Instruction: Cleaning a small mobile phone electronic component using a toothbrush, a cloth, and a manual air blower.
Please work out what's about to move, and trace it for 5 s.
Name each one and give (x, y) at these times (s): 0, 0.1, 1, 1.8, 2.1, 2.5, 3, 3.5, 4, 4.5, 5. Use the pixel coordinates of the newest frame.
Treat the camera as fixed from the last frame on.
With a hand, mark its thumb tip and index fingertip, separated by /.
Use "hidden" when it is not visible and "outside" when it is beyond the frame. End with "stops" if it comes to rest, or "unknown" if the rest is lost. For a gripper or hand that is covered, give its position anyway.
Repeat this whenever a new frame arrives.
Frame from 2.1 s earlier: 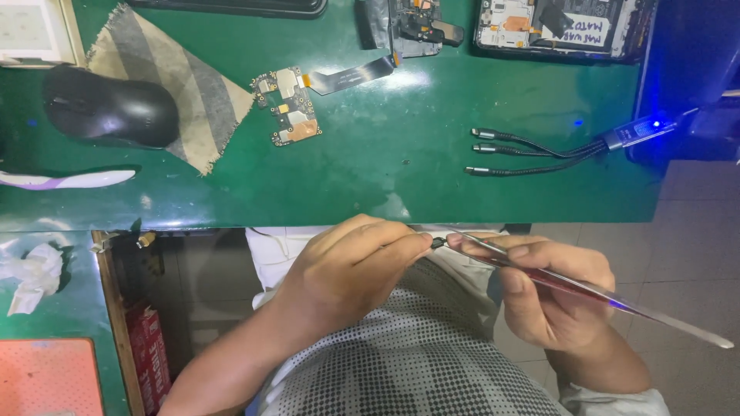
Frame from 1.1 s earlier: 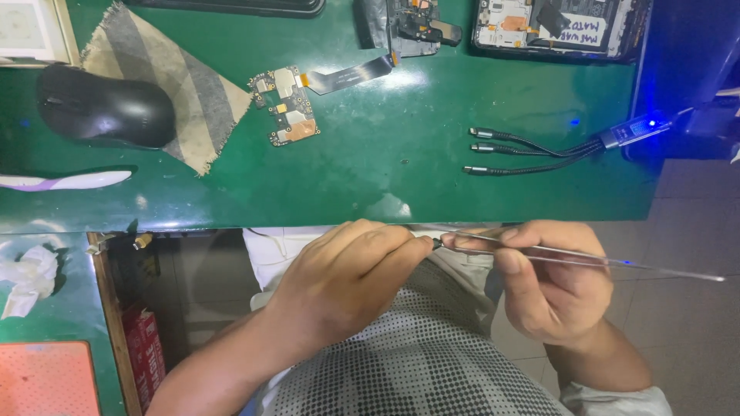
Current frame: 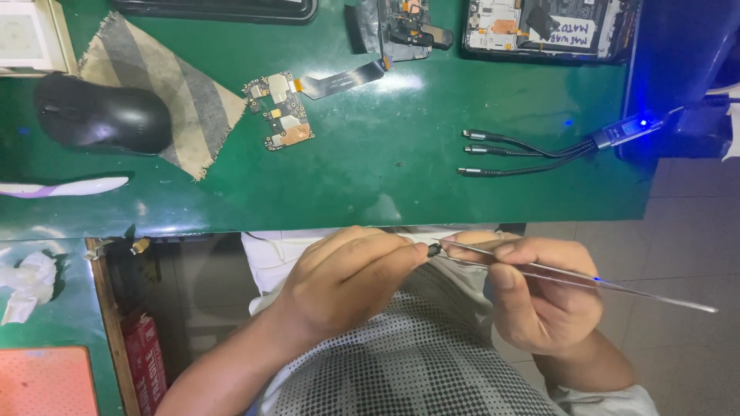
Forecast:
small black phone component: (434, 250) (432, 250) (429, 250) (402, 219) (385, 202) (388, 196) (398, 206) (401, 210) (399, 213) (398, 216) (398, 220)
metal tweezers: (578, 278) (582, 279) (567, 307) (490, 160) (440, 159) (441, 151) stops
green rubber air blower: hidden hidden hidden hidden hidden hidden (494, 146) (451, 212) (477, 216) (456, 236) (554, 227)
left hand: (404, 257)/(420, 254) (412, 260)/(418, 250) (412, 254)/(415, 252) (389, 228)/(391, 221) (376, 205)/(379, 200) (380, 207)/(381, 200) (392, 212)/(391, 206) (395, 214)/(393, 214) (394, 216)/(389, 214) stops
right hand: (504, 270)/(503, 254) (513, 272)/(512, 254) (494, 290)/(495, 272) (474, 205)/(492, 185) (434, 162)/(470, 146) unknown

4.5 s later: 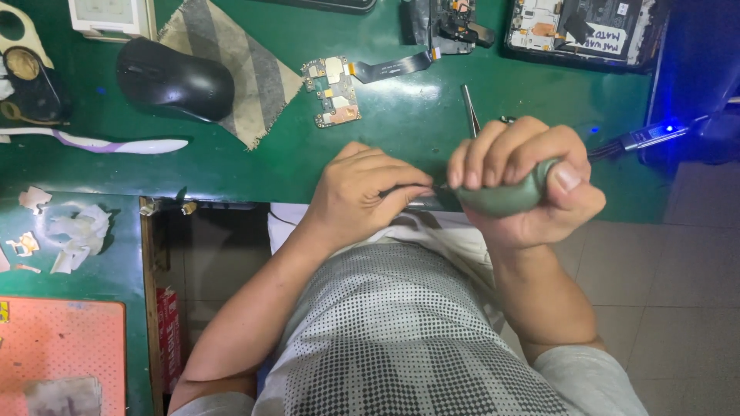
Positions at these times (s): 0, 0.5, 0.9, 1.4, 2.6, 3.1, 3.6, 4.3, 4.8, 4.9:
small black phone component: (437, 188) (439, 189) (441, 181) (438, 174) (487, 181) (490, 187) (495, 192) stops
green rubber air blower: (505, 192) (590, 185) (524, 187) (497, 172) (567, 193) (575, 199) (571, 198) (567, 192) stops
left hand: (430, 188)/(427, 186) (432, 189)/(430, 187) (435, 184)/(431, 179) (430, 179)/(425, 169) (479, 188)/(475, 166) (486, 201)/(486, 178) (483, 203)/(484, 190) stops
right hand: (549, 172)/(507, 171) (662, 183)/(616, 162) (502, 199)/(502, 181) (465, 183)/(481, 176) (501, 190)/(512, 189) (505, 195)/(518, 198) (504, 195)/(515, 193) stops

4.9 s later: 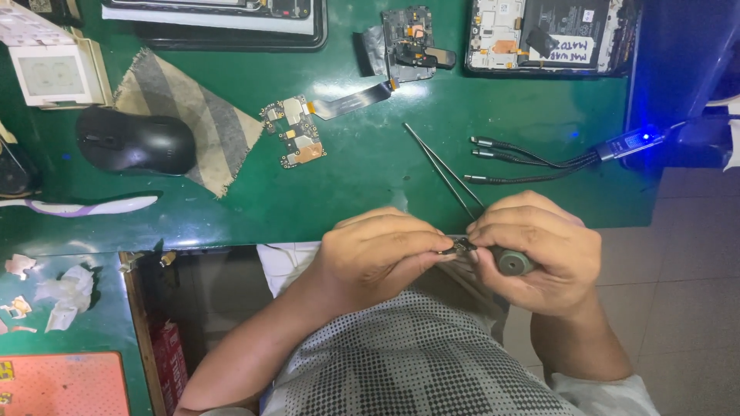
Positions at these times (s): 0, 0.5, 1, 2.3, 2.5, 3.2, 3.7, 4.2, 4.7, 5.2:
small black phone component: (460, 246) (459, 247) (455, 253) (341, 212) (351, 214) (333, 226) hidden hidden hidden hidden
metal tweezers: (441, 169) (441, 169) (441, 169) (443, 164) (438, 171) (503, 90) stops
green rubber air blower: (515, 260) (517, 268) (512, 272) outside stops
purple and white toothbrush: (66, 209) (66, 209) (66, 209) (66, 209) (66, 209) (66, 209) (66, 204) outside outside outside
left hand: (447, 255)/(445, 245) (450, 254)/(443, 240) (440, 257)/(436, 246) (340, 234)/(342, 224) (336, 231)/(343, 227) (333, 237)/(344, 219) (340, 225)/(338, 200) (317, 222)/(324, 226) (305, 228)/(313, 223) (318, 240)/(324, 226)
right hand: (466, 245)/(475, 243) (471, 251)/(480, 248) (467, 256)/(477, 252) (443, 210)/(467, 188) (460, 220)/(470, 205) (508, 178)/(511, 155) (85, 247)/(88, 231) outside outside outside

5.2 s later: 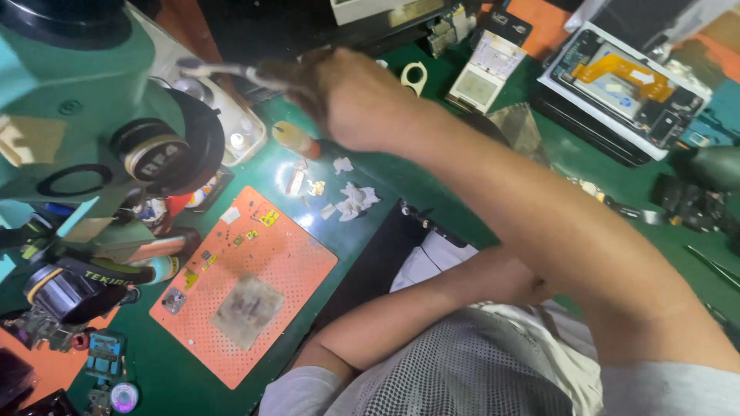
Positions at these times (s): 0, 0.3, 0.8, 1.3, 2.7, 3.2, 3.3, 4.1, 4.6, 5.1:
small black phone component: hidden (535, 317) (545, 304) (515, 263) (520, 286) (524, 251) (530, 257) (611, 294) stops
purple and white toothbrush: (268, 79) (541, 132) (550, 213) (584, 202) (436, 80) (572, 227) (568, 233) (622, 335) (602, 329) (608, 325)
left hand: (570, 282)/(581, 275) (551, 323)/(571, 325) (530, 303)/(542, 303) (518, 266)/(526, 259) (504, 284)/(516, 282) (515, 257)/(521, 249) (520, 264)/(526, 255) (602, 299)/(606, 301) (602, 295)/(607, 299) (601, 292)/(608, 296)
right hand: (300, 92)/(277, 83) (562, 167)/(544, 130) (564, 267)/(560, 218) (598, 252)/(593, 208) (486, 115)/(462, 77) (592, 277)/(583, 236) (597, 281)/(588, 241) (631, 371)/(635, 338) (613, 367)/(616, 335) (615, 363)/(622, 333)

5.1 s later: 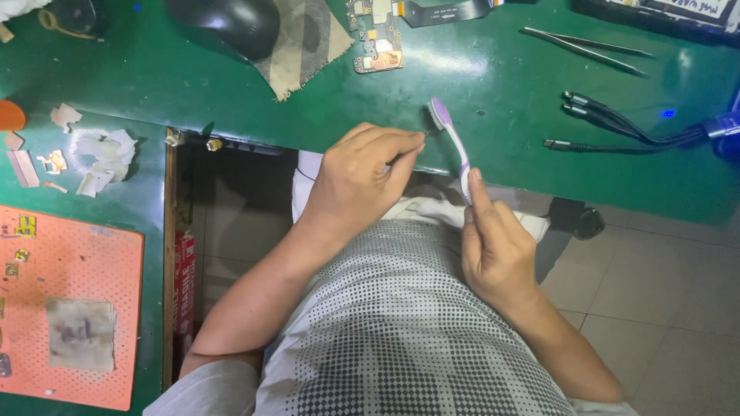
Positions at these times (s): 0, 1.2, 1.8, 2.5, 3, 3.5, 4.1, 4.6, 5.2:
purple and white toothbrush: (466, 176) (467, 181) (463, 185) (465, 181) (460, 178) (459, 176) (470, 179) (470, 184) (485, 171)
right hand: (477, 215)/(469, 180) (483, 218)/(473, 183) (482, 223)/(471, 187) (479, 221)/(470, 186) (474, 221)/(464, 184) (474, 216)/(464, 181) (486, 221)/(475, 188) (493, 221)/(478, 187) (503, 216)/(489, 180)

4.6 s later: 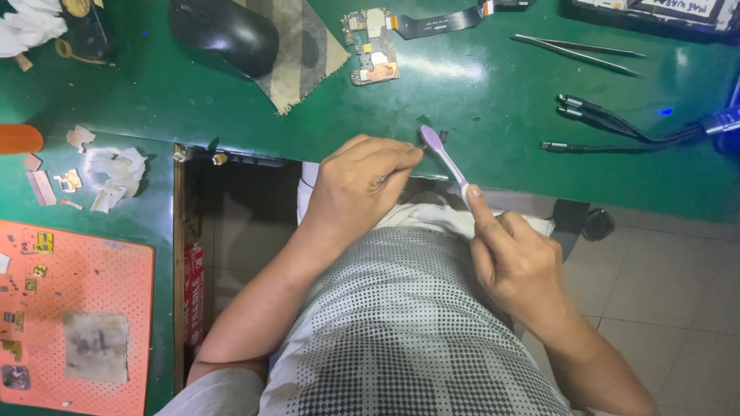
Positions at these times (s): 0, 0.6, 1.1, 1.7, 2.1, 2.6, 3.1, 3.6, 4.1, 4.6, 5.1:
purple and white toothbrush: (465, 188) (479, 175) (463, 174) (461, 179) (467, 183) (471, 188) (471, 188) (465, 186) (457, 185) (460, 182) (449, 184)
left hand: (414, 159)/(420, 163) (413, 154)/(419, 157) (413, 149)/(415, 146) (419, 155)/(419, 152) (416, 157)/(420, 161) (413, 159)/(420, 166) (416, 157)/(422, 161) (417, 154)/(415, 147) (417, 156)/(417, 152) (415, 156)/(413, 147) (416, 157)/(413, 145)
right hand: (489, 224)/(473, 190) (499, 219)/(483, 184) (474, 219)/(465, 182) (476, 222)/(467, 186) (486, 227)/(471, 194) (497, 226)/(481, 194) (488, 228)/(473, 196) (481, 228)/(467, 195) (477, 227)/(466, 191) (470, 224)/(460, 190) (463, 225)/(455, 191)

